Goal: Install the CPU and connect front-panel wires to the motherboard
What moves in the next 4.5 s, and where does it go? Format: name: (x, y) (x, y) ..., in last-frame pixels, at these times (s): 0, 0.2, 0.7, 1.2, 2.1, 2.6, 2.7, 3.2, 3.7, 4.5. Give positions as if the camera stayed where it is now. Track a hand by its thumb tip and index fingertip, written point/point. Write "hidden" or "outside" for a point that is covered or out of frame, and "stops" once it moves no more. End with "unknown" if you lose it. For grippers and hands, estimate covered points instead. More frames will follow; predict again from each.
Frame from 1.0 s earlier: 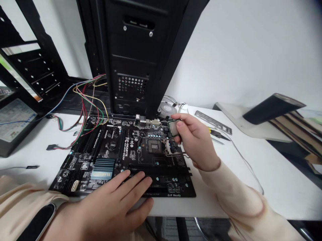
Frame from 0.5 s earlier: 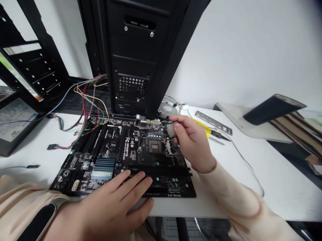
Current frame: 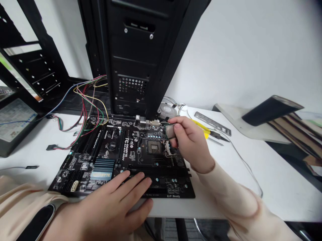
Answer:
square silver CPU chip: (171, 131) (169, 133) (167, 133) (165, 136) (159, 136) (157, 145) (158, 145) (156, 146) stops
right hand: (174, 124)/(167, 124) (172, 126)/(164, 125) (170, 127)/(162, 125) (167, 128)/(160, 129) (164, 136)/(162, 136) (159, 144)/(155, 147) (158, 144)/(156, 147) (157, 142)/(153, 143) (156, 143)/(151, 143) (156, 143)/(153, 148)

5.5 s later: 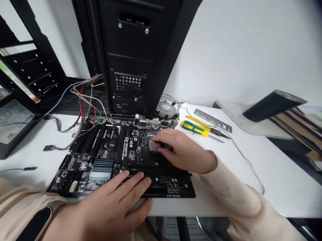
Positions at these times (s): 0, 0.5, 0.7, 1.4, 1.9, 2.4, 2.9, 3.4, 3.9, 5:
square silver CPU chip: (154, 145) (156, 145) (163, 141) (164, 138) (157, 140) (154, 146) stops
metal CPU socket load plate: hidden hidden hidden (168, 149) hidden hidden hidden hidden hidden (158, 144)
right hand: (162, 146)/(151, 143) (160, 148)/(149, 140) (164, 143)/(156, 135) (168, 131)/(155, 131) (162, 136)/(152, 135) (154, 142)/(149, 143) (154, 141)/(148, 140) (154, 143)/(149, 141) (162, 136)/(158, 138) (154, 150)/(148, 137)

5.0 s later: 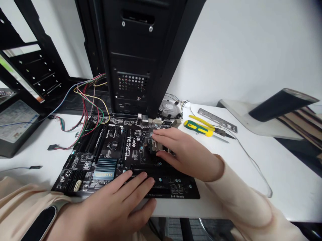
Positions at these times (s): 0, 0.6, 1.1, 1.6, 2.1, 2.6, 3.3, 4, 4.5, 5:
metal CPU socket load plate: (161, 145) (153, 146) (157, 146) (157, 146) (156, 146) (154, 150) (154, 148) (153, 146) stops
left hand: (144, 217)/(153, 202) (145, 218)/(152, 203) (144, 218)/(153, 203) (145, 219)/(153, 202) (144, 216)/(153, 202) (143, 216)/(153, 203) (139, 229)/(152, 202) (143, 223)/(153, 204) stops
right hand: (158, 150)/(151, 137) (154, 151)/(153, 149) (182, 138)/(186, 150) (172, 159)/(165, 157) (161, 172)/(153, 163) (157, 176)/(151, 171) (149, 174)/(146, 165) (160, 151)/(149, 143) (157, 150)/(152, 137) (152, 154)/(149, 136)

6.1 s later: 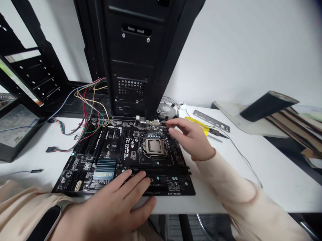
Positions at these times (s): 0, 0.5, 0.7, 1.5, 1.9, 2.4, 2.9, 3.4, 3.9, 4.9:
yellow-green cooler fan cable: (179, 108) (179, 108) (179, 108) (179, 104) (145, 112) (145, 116) (144, 118) (144, 119) stops
right hand: (169, 128)/(165, 124) (181, 121)/(179, 115) (189, 118)/(189, 110) (167, 117)/(168, 115) (136, 131)/(134, 131) (136, 134)/(135, 135) (136, 134)/(136, 138) (136, 134)/(134, 137) (136, 134)/(133, 138) (141, 136)/(142, 139)

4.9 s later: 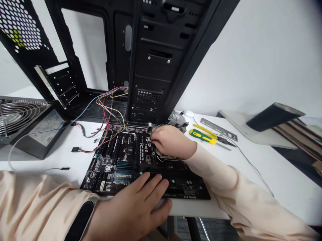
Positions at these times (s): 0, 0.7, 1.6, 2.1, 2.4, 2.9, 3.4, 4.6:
thin green-and-white wire: (247, 158) (247, 158) (247, 158) (243, 152) (242, 150) (240, 146) (216, 116) (198, 135)
left hand: (158, 218)/(170, 202) (158, 219)/(170, 202) (165, 222)/(171, 202) (163, 223)/(170, 202) (166, 230)/(170, 203) (165, 230)/(168, 201) (160, 223)/(168, 200) (156, 147)/(153, 147)
right hand: (155, 140)/(155, 144) (151, 140)/(153, 143) (186, 131)/(180, 132) (207, 126)/(204, 125) (219, 130)/(218, 129) (196, 123)/(197, 125) (213, 114)/(208, 116) (194, 127)/(194, 133)

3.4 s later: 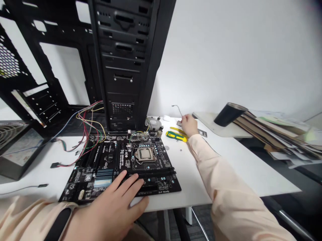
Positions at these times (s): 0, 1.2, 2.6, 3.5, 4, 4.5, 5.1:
thin green-and-white wire: (185, 119) (148, 138) (147, 141) (148, 146) (147, 149) stops
left hand: (140, 223)/(148, 200) (132, 152)/(131, 152) (134, 158)/(135, 157) (136, 168)/(135, 166) (135, 179)/(135, 174) (134, 184)/(136, 175) (136, 182)/(133, 175)
right hand: (183, 117)/(181, 120) (153, 130)/(156, 135) (156, 133)/(156, 134) (154, 136)/(157, 135) (154, 138)/(155, 138) (152, 139)/(153, 140) (151, 137)/(152, 137)

